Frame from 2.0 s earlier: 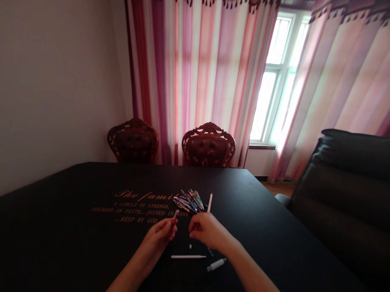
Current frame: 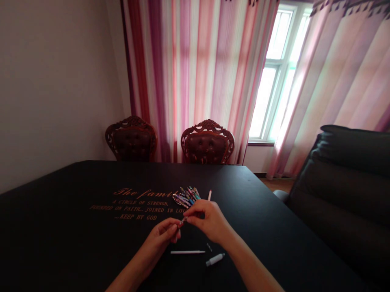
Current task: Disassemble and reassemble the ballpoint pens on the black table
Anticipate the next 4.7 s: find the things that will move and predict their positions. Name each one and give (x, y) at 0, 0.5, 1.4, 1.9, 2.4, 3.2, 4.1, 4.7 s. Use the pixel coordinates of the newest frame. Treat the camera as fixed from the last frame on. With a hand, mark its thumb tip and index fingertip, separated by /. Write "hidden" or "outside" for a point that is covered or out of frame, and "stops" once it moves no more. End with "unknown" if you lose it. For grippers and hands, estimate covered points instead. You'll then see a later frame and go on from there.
patterned pen barrel: (180, 225) (168, 213) (172, 221) (182, 234) (174, 225) (186, 236) (187, 237) (183, 232)
white ink refill: (188, 252) (187, 252) (195, 212) (196, 218) (180, 203) (199, 224) (200, 226) (196, 220)
small pen spring: (209, 247) (209, 247) (209, 247) (209, 247) (209, 247) (210, 216) (208, 222) (202, 213)
pale gray pen grip section: (215, 260) (215, 260) (215, 260) (215, 260) (215, 260) (215, 260) (215, 260) (220, 217)
left hand: (179, 227)/(183, 226) (167, 216)/(171, 213) (174, 221)/(176, 221) (183, 233)/(184, 232) (176, 221)/(180, 223) (189, 235)/(189, 239) (189, 236)/(190, 241) (185, 231)/(187, 236)
right hand: (187, 220)/(184, 216) (189, 252)/(190, 242) (200, 213)/(198, 214) (194, 221)/(191, 211) (208, 235)/(209, 235) (218, 216)/(217, 215) (212, 221)/(210, 214) (222, 221)/(221, 220)

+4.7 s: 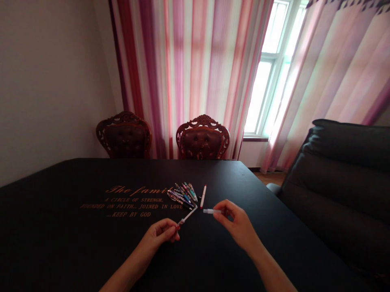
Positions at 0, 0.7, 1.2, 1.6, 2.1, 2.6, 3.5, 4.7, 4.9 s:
white ink refill: (188, 215) (194, 222) (191, 228) hidden hidden hidden hidden hidden hidden
small pen spring: (196, 208) (201, 217) hidden hidden hidden hidden hidden hidden hidden
pale gray pen grip section: (213, 211) (211, 212) (203, 221) (198, 226) (197, 229) stops
left hand: (178, 226)/(179, 231) (182, 231)/(182, 236) (183, 233)/(182, 238) (183, 234)/(182, 236) (182, 235)/(181, 235) (179, 231)/(177, 234) (181, 235)/(179, 236) stops
right hand: (215, 216)/(214, 214) (217, 212)/(214, 211) (209, 221)/(205, 218) (204, 227)/(202, 225) (201, 224)/(204, 233) (199, 227)/(202, 238) (197, 231)/(198, 233) (197, 230)/(199, 240) (196, 233)/(196, 233)

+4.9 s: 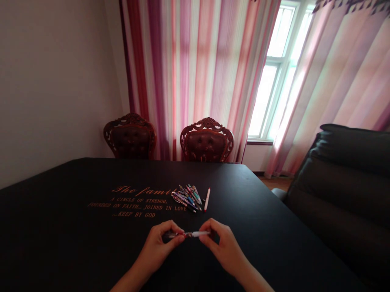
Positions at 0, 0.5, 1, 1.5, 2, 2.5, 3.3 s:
patterned pen barrel: (180, 235) (180, 235) (181, 237) (183, 235) (186, 239) (185, 238) (184, 218)
pale gray pen grip section: (200, 234) (200, 234) (198, 235) (198, 234) (199, 237) (196, 237) (204, 223)
left hand: (185, 236)/(183, 238) (185, 236)/(183, 238) (186, 240)/(184, 241) (184, 239)/(188, 235) (184, 240)/(189, 239) (181, 239)/(188, 238) (161, 209)/(175, 209)
right hand: (201, 236)/(201, 236) (201, 234)/(202, 240) (202, 231)/(203, 241) (202, 233)/(200, 237) (202, 230)/(203, 243) (199, 233)/(203, 247) (204, 224)/(202, 231)

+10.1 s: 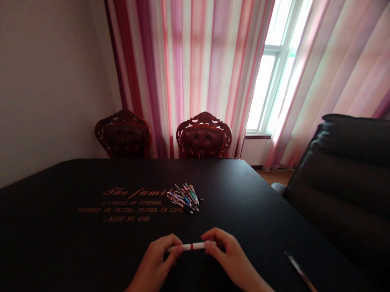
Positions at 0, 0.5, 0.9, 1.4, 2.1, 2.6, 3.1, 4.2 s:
white pen front barrel with red ends: (202, 245) (201, 248) (209, 239) (215, 239) (212, 244) (206, 246) (211, 240) (213, 264)
white pen rear barrel: (182, 247) (182, 247) (179, 244) (174, 246) (166, 237) hidden hidden (171, 236)
dark ink refill: hidden hidden (190, 243) (198, 246) (194, 252) (183, 253) (187, 249) (182, 246)
left hand: (185, 246)/(183, 257) (184, 242)/(182, 257) (178, 237)/(175, 253) (179, 247)/(179, 248) (171, 237)/(169, 238) (179, 260)/(177, 248) (175, 254)/(179, 253) (171, 249)/(172, 250)
right hand: (205, 244)/(203, 246) (205, 247)/(202, 248) (213, 240)/(211, 241) (219, 238)/(216, 238) (215, 244)/(212, 245) (207, 246)/(207, 247) (213, 236)/(213, 238) (210, 246)/(212, 253)

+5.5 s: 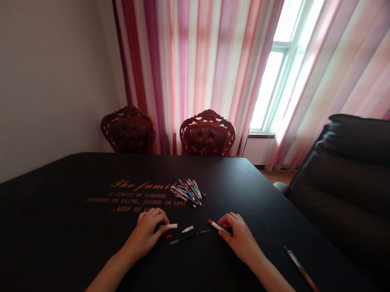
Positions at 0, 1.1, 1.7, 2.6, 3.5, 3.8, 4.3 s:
white pen rear barrel: (169, 226) (159, 206) (178, 226) (181, 234) (176, 223) (176, 222) (179, 229)
small red pen button: (169, 237) hidden (194, 226) (178, 230) hidden hidden hidden
left hand: (171, 226)/(170, 225) (161, 212)/(160, 206) (178, 231)/(176, 226) (183, 241)/(181, 236) (179, 228)/(175, 226) (179, 228)/(176, 226) (181, 234)/(180, 231)
right hand: (223, 231)/(221, 229) (167, 238)/(166, 237) (202, 222)/(202, 224) (190, 232)/(186, 229) (194, 225)/(190, 228) (193, 230)/(190, 232) (194, 226)/(189, 229)

